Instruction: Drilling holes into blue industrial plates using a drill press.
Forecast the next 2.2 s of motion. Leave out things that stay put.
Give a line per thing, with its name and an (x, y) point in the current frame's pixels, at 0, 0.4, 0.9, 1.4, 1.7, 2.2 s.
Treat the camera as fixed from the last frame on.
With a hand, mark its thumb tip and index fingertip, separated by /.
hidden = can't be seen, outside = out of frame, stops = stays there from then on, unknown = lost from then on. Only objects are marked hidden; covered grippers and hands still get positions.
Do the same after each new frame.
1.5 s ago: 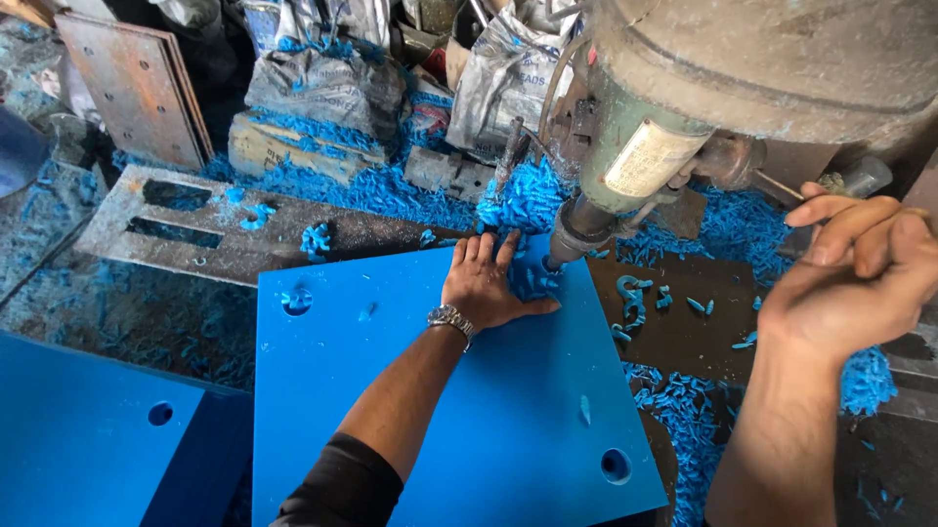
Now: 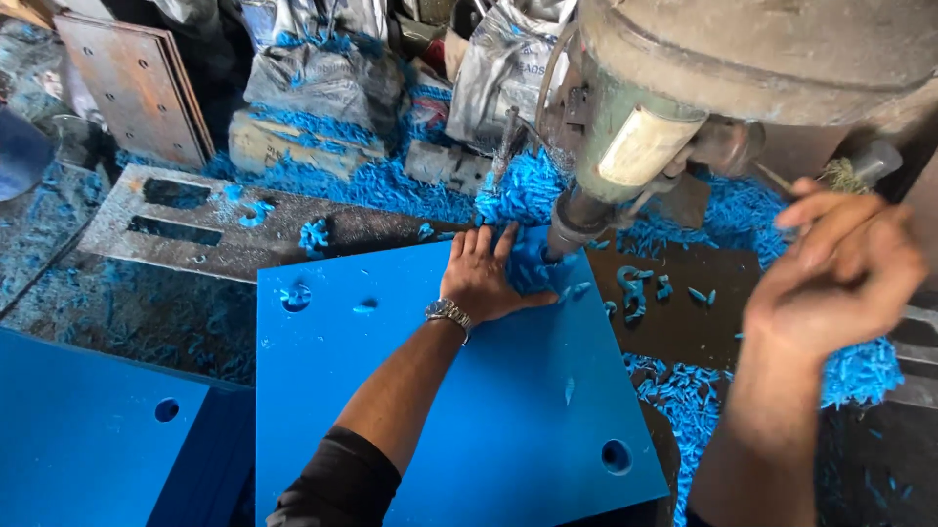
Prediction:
blue plastic plate with corner holes: (450, 385) (446, 379) (445, 381) (448, 396) (449, 385) (453, 440)
drill press feed handle: (775, 181) (770, 180) (768, 181) (817, 179) (728, 233) (715, 225)
left hand: (552, 298)/(510, 220) (552, 296)/(509, 218) (552, 297)/(510, 218) (551, 311)/(509, 231) (553, 309)/(514, 224) (573, 373)/(537, 277)
right hand: (894, 226)/(858, 270) (872, 247)/(846, 283) (862, 254)/(847, 285) outside/(909, 134) (768, 120)/(714, 150) (586, 336)/(589, 317)

